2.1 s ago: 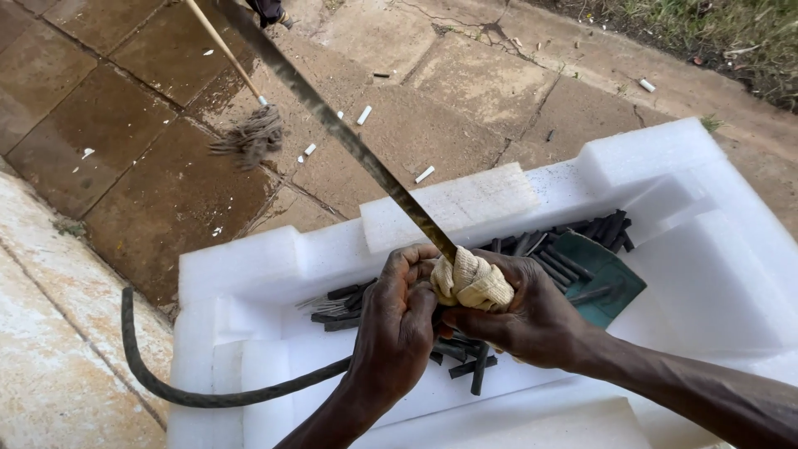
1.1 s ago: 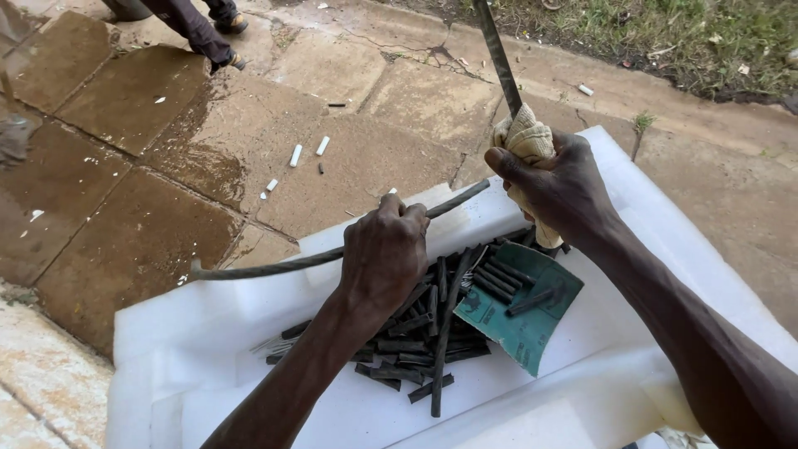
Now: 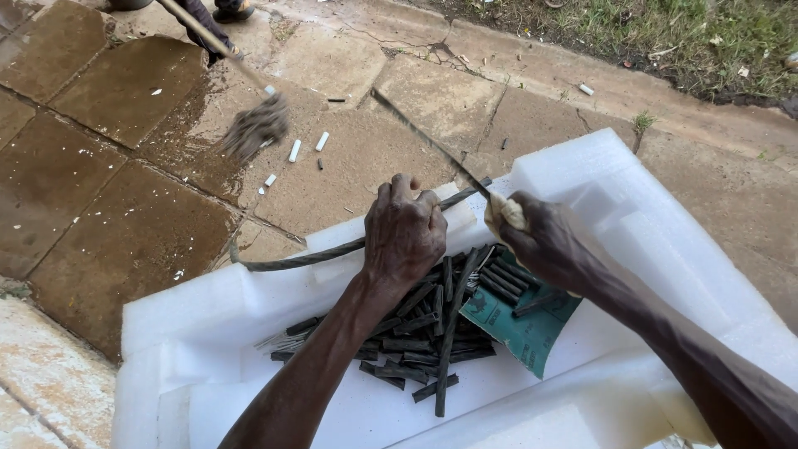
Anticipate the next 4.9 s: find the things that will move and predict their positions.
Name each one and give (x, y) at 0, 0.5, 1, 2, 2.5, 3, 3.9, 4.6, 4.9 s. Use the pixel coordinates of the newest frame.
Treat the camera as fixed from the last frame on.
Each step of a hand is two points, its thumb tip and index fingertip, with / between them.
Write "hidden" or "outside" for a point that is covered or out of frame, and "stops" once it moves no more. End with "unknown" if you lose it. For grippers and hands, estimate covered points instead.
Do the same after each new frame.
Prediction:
hacksaw blade: (433, 145) (428, 154) (424, 155) (446, 175) (459, 193) (462, 197) (434, 168) (458, 186) (426, 160)
cream cloth rag: (505, 216) (499, 228) (493, 233) (512, 247) (538, 275) (538, 284) (496, 255) (528, 275) (490, 240)
long black cable: (349, 247) (361, 238) (361, 244) (362, 245) (363, 244) (367, 243) (363, 240) (367, 240) (357, 240)
left hand: (435, 210)/(433, 206) (444, 205)/(440, 204) (455, 200)/(442, 201) (457, 202)/(446, 203) (443, 205)/(442, 198) (455, 202)/(442, 207) (451, 203)/(438, 205) (457, 205)/(445, 203) (459, 208)/(443, 204)
right hand: (499, 228)/(496, 223) (491, 230)/(500, 236) (488, 239)/(496, 231) (492, 244)/(499, 234) (520, 251)/(534, 289) (520, 279)/(521, 299) (482, 247)/(484, 259) (518, 276)/(508, 292) (479, 228)/(486, 248)

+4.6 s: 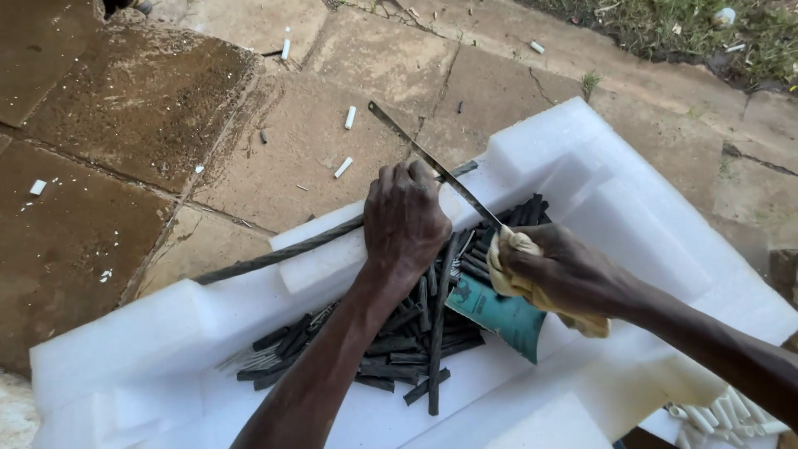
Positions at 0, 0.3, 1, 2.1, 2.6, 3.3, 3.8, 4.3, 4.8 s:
hacksaw blade: (436, 166) (396, 136) (419, 152) (460, 90) (438, 119) (242, 261) (268, 301) (325, 314) (315, 318)
cream cloth rag: (517, 262) (472, 223) (491, 254) (546, 264) (527, 313) (444, 373) (433, 335) (464, 355) (451, 362)
long black cable: (334, 233) (323, 236) (328, 232) (284, 208) outside outside outside outside outside
left hand: (435, 186)/(421, 185) (437, 190)/(420, 186) (428, 185)/(417, 185) (444, 73)/(418, 88) (184, 84)/(156, 85) (275, 297)/(261, 356) (300, 330)/(299, 339) (344, 339)/(308, 385) (364, 347)/(334, 390)
right hand: (508, 264)/(497, 281) (460, 212)/(469, 233) (468, 250)/(476, 272) (544, 249)/(531, 272) (497, 330)/(479, 324) (416, 373)/(444, 382) (416, 351)/(418, 337) (446, 364)/(457, 367) (434, 373)/(449, 373)

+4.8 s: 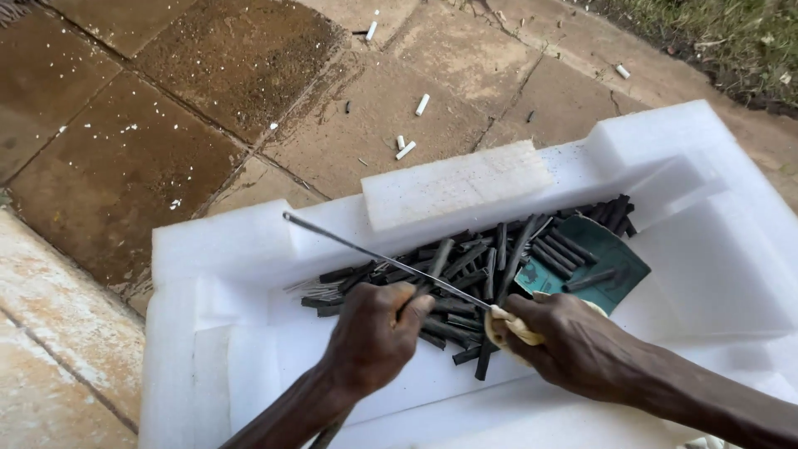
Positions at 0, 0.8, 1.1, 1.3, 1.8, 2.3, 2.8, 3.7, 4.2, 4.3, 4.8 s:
hacksaw blade: (388, 259) (369, 245) (387, 257) (355, 248) (376, 246) (379, 242) (387, 247) (383, 246) (391, 222) (377, 232) (386, 255)
cream cloth rag: (511, 329) (494, 335) (510, 346) (487, 336) (497, 337) (491, 338) (500, 347) (496, 340) (517, 343) stops
long black cable: (332, 432) (476, 295) (415, 286) (458, 295) (429, 280) (473, 308) (451, 294) (477, 306) (439, 292) (441, 302) (428, 288)
left hand: (428, 296)/(395, 327) (470, 338)/(443, 354) (418, 295)/(394, 328) (459, 334)/(444, 319) (433, 301)/(416, 307) (465, 336)/(447, 339) (436, 313)/(431, 298) (468, 329)/(454, 339) (450, 308)/(438, 282) (454, 312)/(445, 314) (437, 296)/(411, 329)
right hand: (494, 335)/(506, 340) (470, 338)/(493, 345) (489, 348)/(501, 357) (463, 339)/(487, 344) (475, 336)/(498, 345) (470, 342)/(492, 346) (477, 346)/(494, 361) (480, 337)/(500, 354) (499, 343)/(514, 360) (490, 348)/(505, 358) (490, 348)/(509, 359)

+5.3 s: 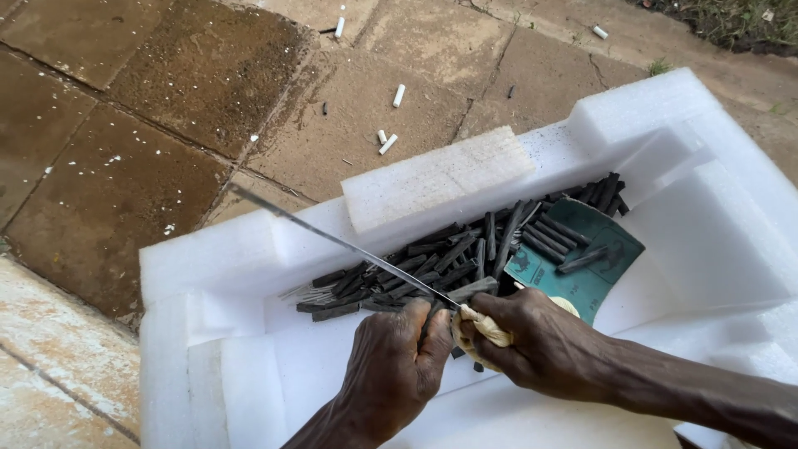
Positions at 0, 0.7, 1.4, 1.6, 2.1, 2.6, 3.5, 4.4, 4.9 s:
hacksaw blade: (345, 244) (335, 241) (355, 206) (362, 148) (352, 208) (352, 192) (365, 116) (377, 159) (371, 151)
cream cloth rag: (481, 329) (480, 329) (494, 329) (512, 275) (500, 301) (508, 295) (507, 274) (506, 279) (498, 276)
long black cable: (436, 309) (429, 308) (419, 310) (425, 312) (438, 292) (464, 312) (414, 355) (418, 353) (433, 371)
left hand: (445, 316)/(426, 337) (443, 316)/(426, 334) (436, 314)/(418, 340) (443, 313)/(430, 343) (444, 302)/(447, 319) (484, 324)/(483, 368) (440, 308)/(433, 325) (445, 304)/(432, 310) (473, 319)/(485, 330)
right hand: (463, 335)/(484, 343) (455, 335)/(469, 339) (469, 318)/(481, 344) (488, 263)/(508, 286) (450, 276)/(481, 308) (473, 306)/(436, 282) (462, 282)/(473, 283) (464, 271)/(481, 288) (456, 273)/(470, 289)

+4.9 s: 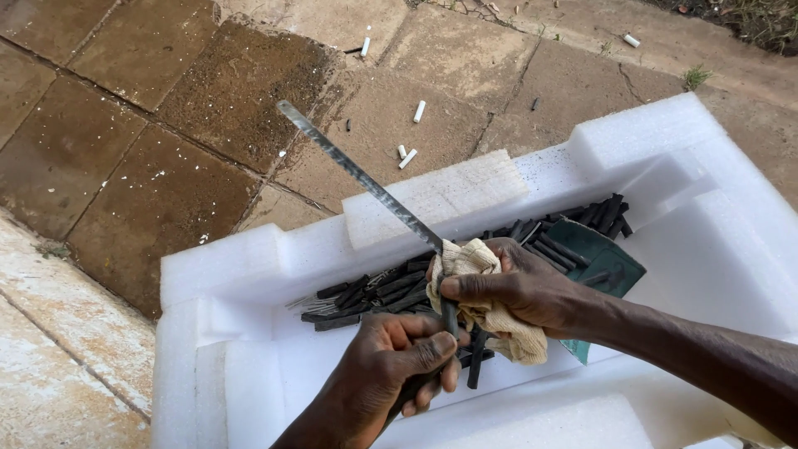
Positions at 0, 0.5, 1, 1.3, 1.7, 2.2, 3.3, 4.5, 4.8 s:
hacksaw blade: (362, 176) (318, 145) (290, 141) (350, 120) (377, 118) (352, 149) (282, 248) (487, 44) (465, 119)
cream cloth rag: (481, 294) (470, 279) (466, 288) (474, 277) (487, 283) (504, 247) (461, 301) (573, 150) (547, 190)
long black cable: (414, 384) (442, 335) (431, 367) (411, 373) (419, 365) (395, 380) (412, 385) (342, 204) (372, 227)
short black cable sleeve piece: hidden hidden hidden hidden (454, 292) (452, 270) hidden (471, 317) (471, 317)
left hand: (454, 336)/(469, 347) (462, 329)/(458, 368) (459, 327)/(448, 376) (450, 322)/(463, 362) (432, 326)/(469, 346) (410, 289)/(437, 290) (419, 288)/(453, 318) (479, 181)/(463, 183) (483, 180)/(465, 180)
right hand: (440, 291)/(455, 306) (439, 308)/(450, 299) (437, 301)/(445, 292) (442, 297)/(441, 284) (452, 291)/(450, 283) (464, 262)/(470, 256) (427, 336)/(429, 317) (548, 138)/(549, 153) (531, 191)/(534, 189)

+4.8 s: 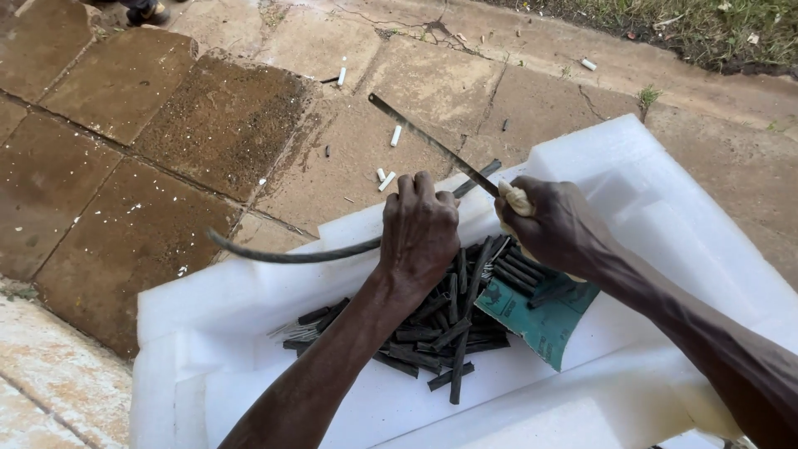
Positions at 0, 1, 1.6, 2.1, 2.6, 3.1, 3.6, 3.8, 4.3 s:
hacksaw blade: (434, 145) (437, 144) (439, 146) (435, 144) (417, 152) (417, 157) (428, 161) (436, 165) (414, 161)
cream cloth rag: (514, 207) (514, 216) (512, 215) (513, 214) (511, 214) (524, 208) (553, 222) (563, 205) (509, 191)
long black cable: (352, 251) (372, 231) (370, 231) (370, 230) stops
left hand: (454, 201)/(438, 201) (466, 187)/(457, 189) (466, 187)/(453, 188) (473, 185)/(471, 160) (476, 183)/(475, 180) (468, 183)/(478, 175) (472, 183)/(478, 172) (473, 182)/(478, 173) (481, 181)/(475, 183)
right hand: (499, 209)/(503, 207) (505, 226)/(501, 207) (506, 226)/(506, 205) (491, 214)/(506, 212) (489, 185)/(508, 190) (511, 154)/(522, 182) (548, 208)/(546, 185) (576, 188)/(575, 175) (506, 200)/(511, 148)

